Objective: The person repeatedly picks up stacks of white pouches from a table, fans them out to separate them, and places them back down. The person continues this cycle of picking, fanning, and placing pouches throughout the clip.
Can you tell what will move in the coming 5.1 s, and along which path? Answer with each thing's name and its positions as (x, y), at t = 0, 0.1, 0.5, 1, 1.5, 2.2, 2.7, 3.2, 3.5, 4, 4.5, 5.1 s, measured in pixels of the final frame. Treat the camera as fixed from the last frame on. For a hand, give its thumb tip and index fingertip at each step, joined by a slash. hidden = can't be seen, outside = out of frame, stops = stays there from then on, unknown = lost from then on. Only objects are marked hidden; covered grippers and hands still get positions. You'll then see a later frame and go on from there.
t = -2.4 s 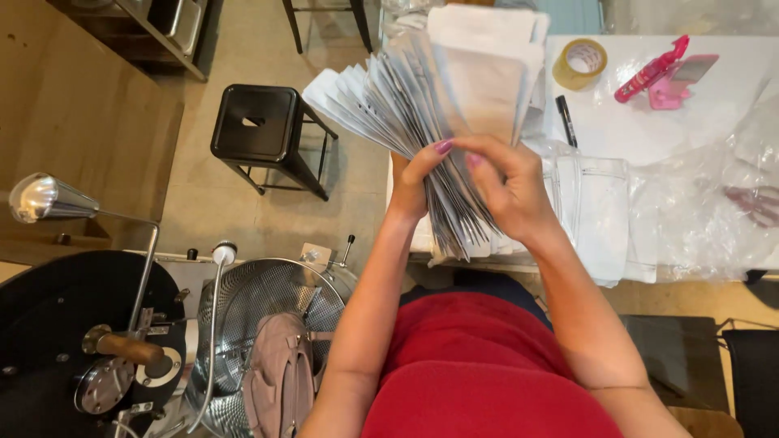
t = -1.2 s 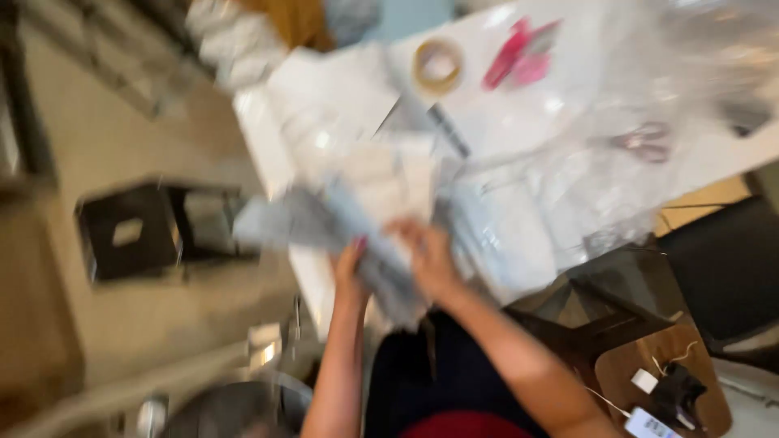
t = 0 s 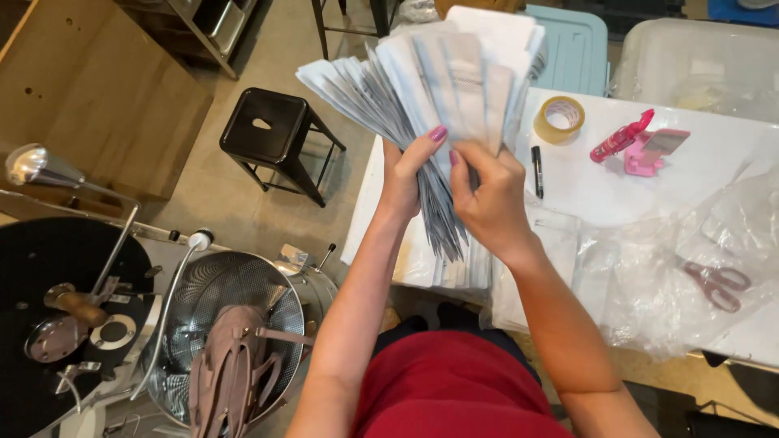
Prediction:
thick stack of white pouches: (408, 134) (393, 149) (327, 179) (332, 206) (375, 194) (475, 184) (428, 256) (414, 267) (405, 271) (395, 263) (394, 269) (414, 245)
small batch of white pouches: (481, 91) (476, 108) (407, 149) (385, 174) (423, 168) (537, 165) (599, 149) (536, 134) (533, 129) (542, 135) (542, 128) (534, 144)
left hand: (444, 125)/(413, 94) (430, 136)/(401, 102) (360, 162)/(348, 136) (356, 187)/(346, 168) (400, 182)/(371, 165) (500, 166)/(468, 157) (436, 233)/(441, 240) (412, 247)/(414, 243) (401, 249)/(409, 250) (396, 240)/(410, 246) (398, 246)/(408, 246) (411, 228)/(438, 229)
right hand: (456, 155)/(445, 158) (443, 158)/(438, 169) (397, 181)/(407, 182) (392, 202)/(367, 201) (414, 206)/(413, 213) (517, 190)/(534, 205) (588, 151)/(648, 111) (550, 126)/(576, 88) (532, 134)/(552, 84) (533, 135)/(572, 92) (527, 135)/(567, 100) (589, 178)/(595, 165)

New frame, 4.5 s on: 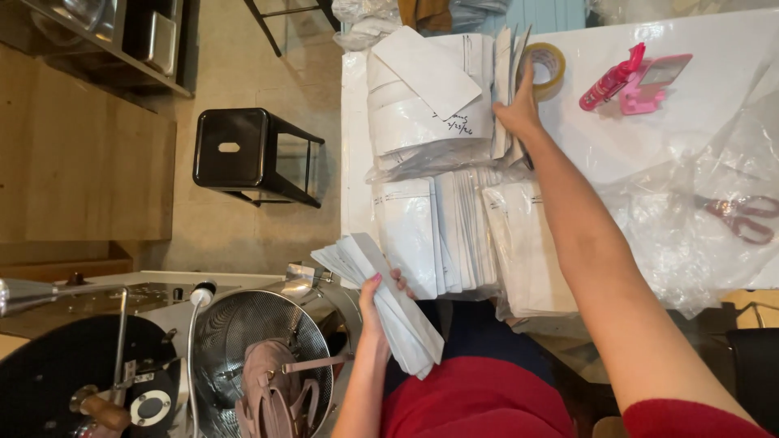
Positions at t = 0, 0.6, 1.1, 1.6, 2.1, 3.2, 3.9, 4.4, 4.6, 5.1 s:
thick stack of white pouches: (383, 302) (395, 278) (431, 266) (438, 271) (471, 250) (497, 234) (495, 227) (501, 220) stops
small batch of white pouches: (510, 95) (509, 120) stops
small batch of white pouches: hidden hidden hidden hidden hidden hidden hidden (597, 249) (610, 244) (643, 236)
left hand: (380, 278)/(392, 272) (387, 263)/(418, 251) (428, 248)/(459, 246) (450, 254)/(466, 255) (487, 240)/(468, 217) (529, 223)/(475, 203) (525, 215)/(475, 193) (537, 211)/(477, 191) stops
right hand: (495, 107)/(532, 56) (574, 141)/(577, 126) (606, 249)/(602, 243) (625, 225)/(675, 218) (594, 243)/(592, 232) (574, 227)/(582, 222) (556, 225)/(557, 208) (569, 220)/(579, 199) (612, 224)/(617, 206) (650, 226)/(673, 213)

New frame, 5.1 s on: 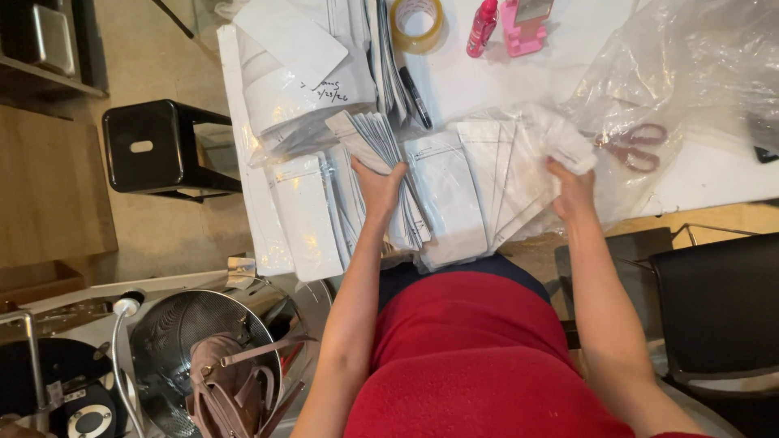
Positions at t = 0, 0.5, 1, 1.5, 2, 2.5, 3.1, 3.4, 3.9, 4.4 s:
thick stack of white pouches: (383, 173) (386, 172) (356, 187) (383, 220) (382, 220) (372, 221) (302, 244) (290, 265) (310, 254) (344, 243)
small batch of white pouches: (542, 170) (595, 178) (680, 145) (403, 212) hidden hidden hidden hidden hidden hidden
left hand: (408, 162)/(355, 149) (407, 164)/(352, 154) (382, 184)/(324, 162) (396, 202)/(381, 181) (393, 206)/(399, 197) (390, 214)/(381, 195) (319, 232)/(330, 213) (304, 248)/(326, 239) (330, 261)/(343, 243) (365, 240)/(376, 233)
right hand: (544, 158)/(567, 142) (624, 177)/(654, 180) (720, 110)/(766, 99) (371, 186)/(387, 155) (368, 257)/(370, 176) (374, 269)/(377, 180) (289, 284)/(326, 209) (264, 305)/(309, 240) (256, 310)/(316, 248) (315, 294)/(353, 224)

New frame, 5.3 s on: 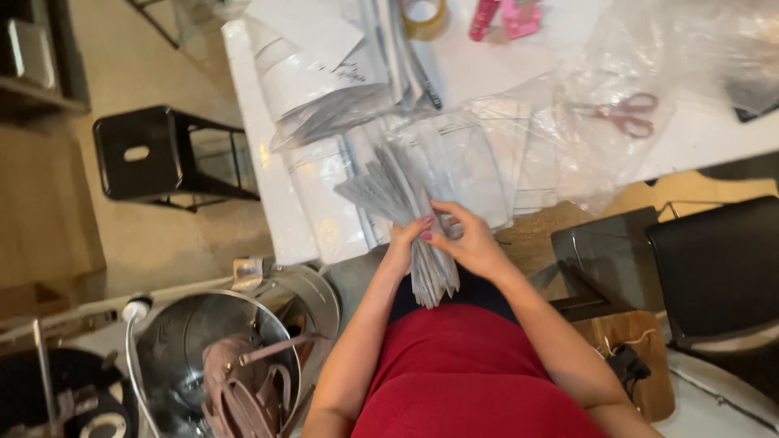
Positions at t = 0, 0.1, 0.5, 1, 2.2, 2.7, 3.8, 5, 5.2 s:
thick stack of white pouches: (408, 221) (394, 216) (327, 217) (304, 220) (310, 214) (316, 220) (312, 228) (301, 234) (291, 235)
small batch of white pouches: hidden hidden (360, 199) (329, 198) (345, 182) (343, 191) (344, 198) (330, 205) (327, 203)
left hand: (436, 215)/(431, 207) (421, 215)/(416, 207) (361, 215)/(347, 193) (337, 221)/(320, 191) (340, 210)/(334, 192) (347, 219)/(344, 200) (344, 225)/(335, 201) (335, 227)/(326, 205) (331, 228)/(323, 203)
right hand: (425, 235)/(430, 200) (418, 230)/(418, 203) (384, 204)/(371, 174) (338, 231)/(327, 207) (359, 209)/(348, 202) (336, 239)/(331, 212) (344, 238)/(341, 230) (329, 242)/(311, 212) (340, 228)/(320, 197)

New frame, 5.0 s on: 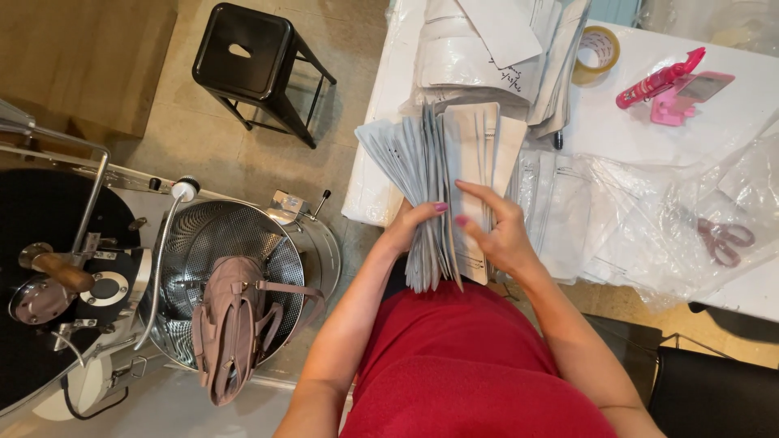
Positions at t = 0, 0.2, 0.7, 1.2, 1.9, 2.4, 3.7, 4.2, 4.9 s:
thick stack of white pouches: (417, 195) (411, 192) (413, 193) (414, 194) (421, 194) (435, 195) (471, 183) (483, 196) (491, 197)
small batch of white pouches: (481, 183) (477, 179) (474, 178) (478, 179) (477, 180) (500, 183) (621, 82) stops
left hand: (447, 205)/(436, 181) (450, 204)/(440, 178) (448, 202)/(439, 175) (446, 202)/(439, 180) (453, 201)/(446, 178) (467, 212)/(453, 183) (497, 188)/(493, 172) (503, 202)/(510, 192) (517, 203)/(500, 172)
right hand: (457, 214)/(454, 180) (471, 208)/(472, 171) (470, 205)/(461, 174) (445, 219)/(452, 190) (446, 223)/(452, 188) (482, 202)/(563, 183) (604, 89)/(638, 68) (722, 186)/(720, 194) (639, 249)/(629, 251)

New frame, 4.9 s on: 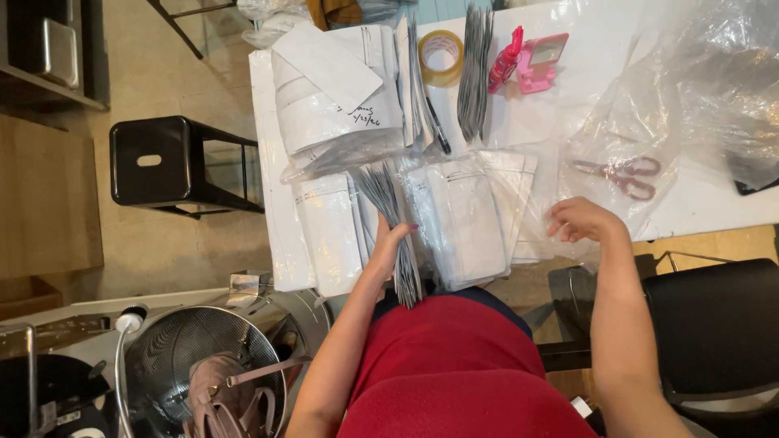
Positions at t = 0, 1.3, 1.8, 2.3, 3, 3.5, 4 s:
thick stack of white pouches: (392, 229) (413, 220) (408, 233) (460, 289) (472, 249) (471, 232) (472, 223)
clear plastic bag of pouches: (463, 223) (470, 216) (465, 216) (473, 210) (480, 207) (484, 209) (494, 207)
left hand: (413, 228)/(394, 200) (430, 208)/(397, 194) (436, 231)/(389, 202) (480, 312)/(474, 243) (498, 259)/(475, 221) (498, 224)/(469, 208) (496, 217)/(464, 201)
right hand: (556, 217)/(552, 219) (496, 193)/(500, 178) (528, 192)/(536, 184) (533, 264)/(526, 256) (531, 205)/(530, 194) (487, 199)/(492, 193) (514, 201)/(517, 194)

